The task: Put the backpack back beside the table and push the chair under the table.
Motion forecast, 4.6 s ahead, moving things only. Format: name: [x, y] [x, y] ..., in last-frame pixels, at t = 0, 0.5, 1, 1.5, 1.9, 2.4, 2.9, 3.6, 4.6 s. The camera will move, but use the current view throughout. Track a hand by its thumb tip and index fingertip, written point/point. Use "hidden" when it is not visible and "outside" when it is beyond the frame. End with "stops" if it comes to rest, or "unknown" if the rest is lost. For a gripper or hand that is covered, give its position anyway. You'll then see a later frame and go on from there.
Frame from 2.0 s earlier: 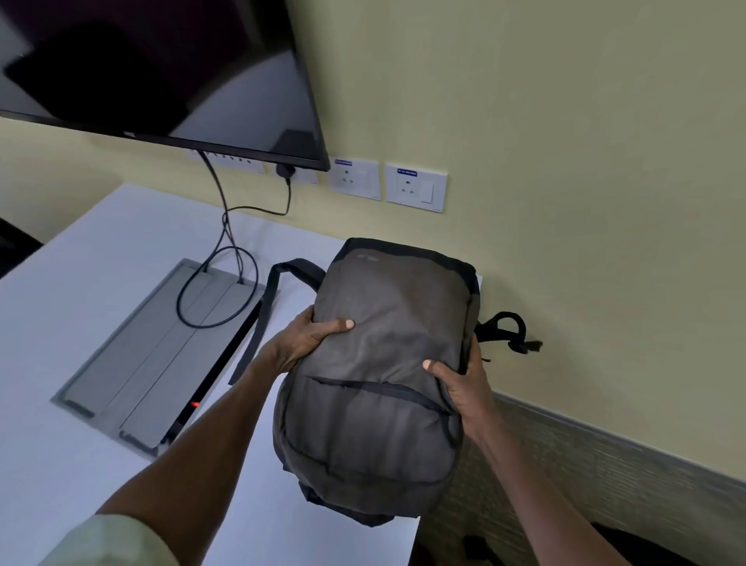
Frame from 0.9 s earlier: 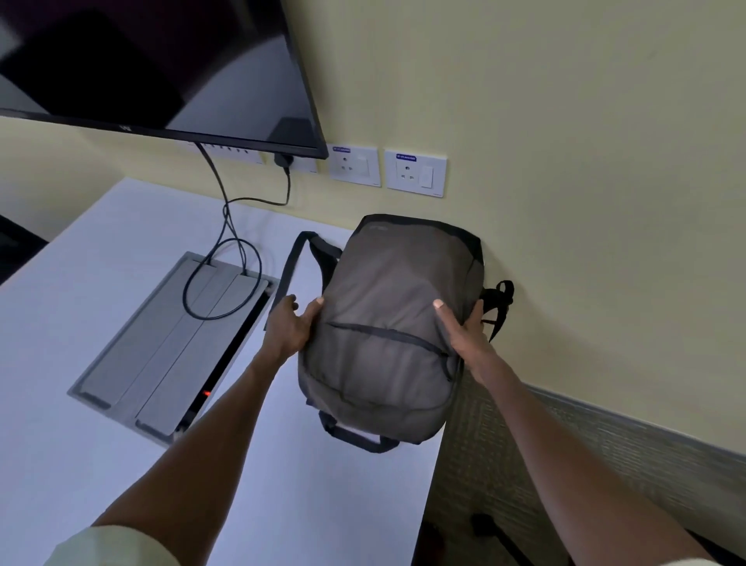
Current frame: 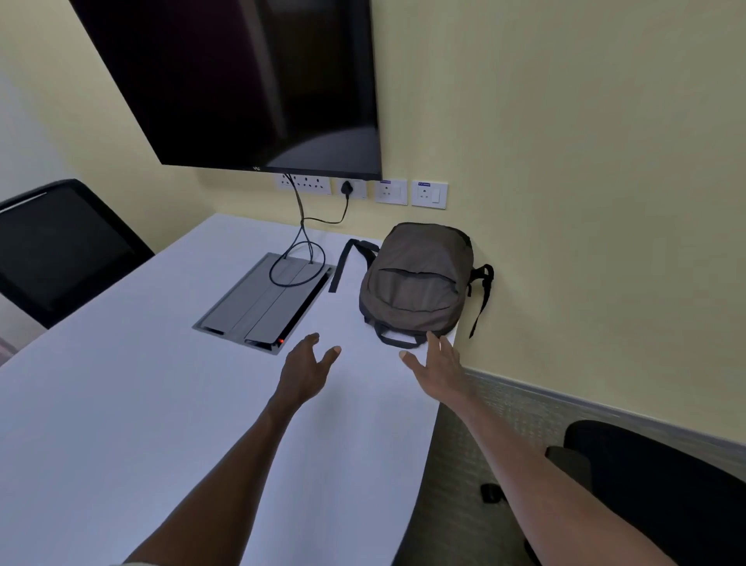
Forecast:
black wheeled office chair: [664, 496] [664, 496] [664, 496] [664, 496] [664, 496] [664, 496] [664, 496] [664, 496] outside
left hand: [338, 348]/[315, 337] [317, 397]/[288, 376] [291, 473]/[254, 445] outside outside outside outside unknown
right hand: [403, 352]/[432, 333] [386, 399]/[413, 362] [365, 478]/[391, 421] outside/[367, 545] outside outside outside unknown

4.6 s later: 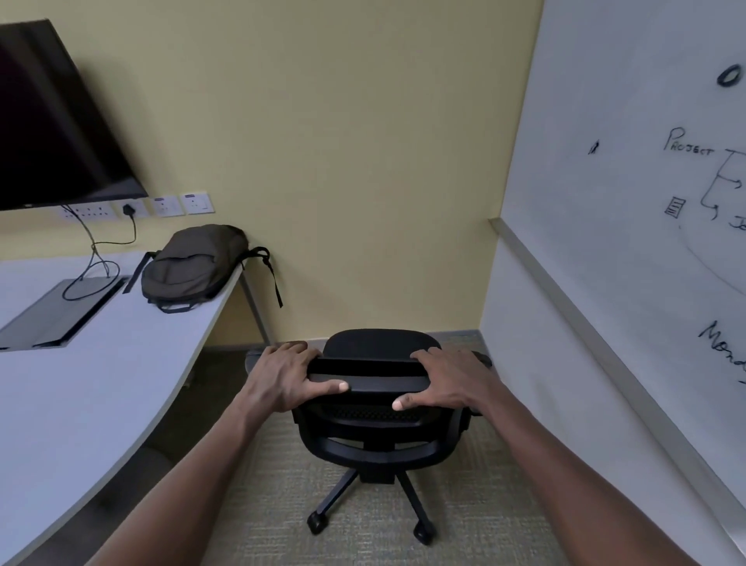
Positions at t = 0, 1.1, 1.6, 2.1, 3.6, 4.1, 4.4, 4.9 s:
black wheeled office chair: [375, 414] [407, 482] [431, 546] [426, 493] [356, 366] [319, 340] [304, 325] [299, 295]
left hand: [344, 382]/[321, 354] [387, 458]/[343, 414] [377, 486]/[348, 457] [369, 435]/[343, 420] [295, 336]/[271, 356] [267, 313]/[244, 341] [258, 295]/[241, 325] [278, 279]/[244, 291]
right hand: [396, 405]/[414, 353] [439, 460]/[449, 405] [464, 528]/[469, 441] [450, 473]/[457, 405] [360, 339]/[355, 311] [326, 310]/[318, 291] [313, 289]/[306, 278] [299, 266]/[287, 259]

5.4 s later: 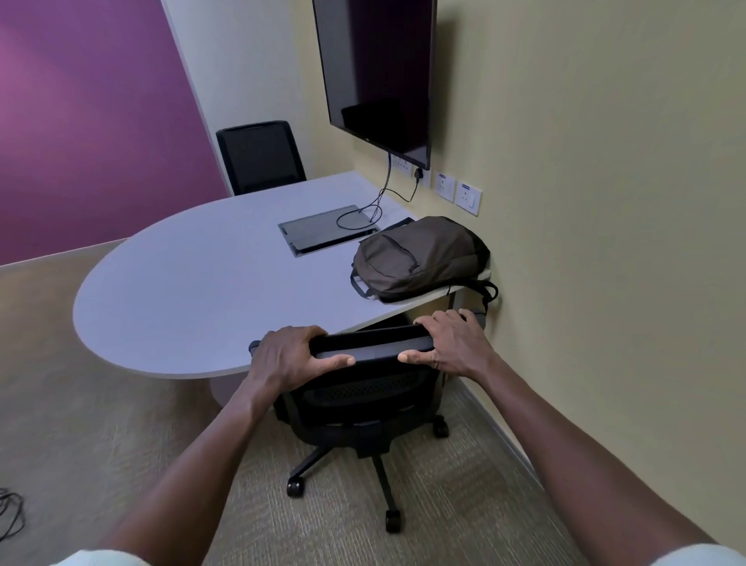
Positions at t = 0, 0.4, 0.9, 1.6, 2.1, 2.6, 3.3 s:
black wheeled office chair: [366, 392] [366, 360] [401, 346] [422, 322] [421, 322] [423, 322] [421, 331]
left hand: [352, 355]/[328, 334] [366, 326]/[335, 317] [400, 311]/[362, 309] [415, 287]/[380, 287] [392, 290]/[360, 287] [411, 287]/[375, 289] [396, 274]/[366, 279]
right hand: [401, 352]/[419, 320] [408, 323]/[420, 298] [435, 304]/[434, 284] [446, 282]/[441, 265] [429, 289]/[427, 269] [443, 282]/[435, 265] [442, 267]/[437, 252]

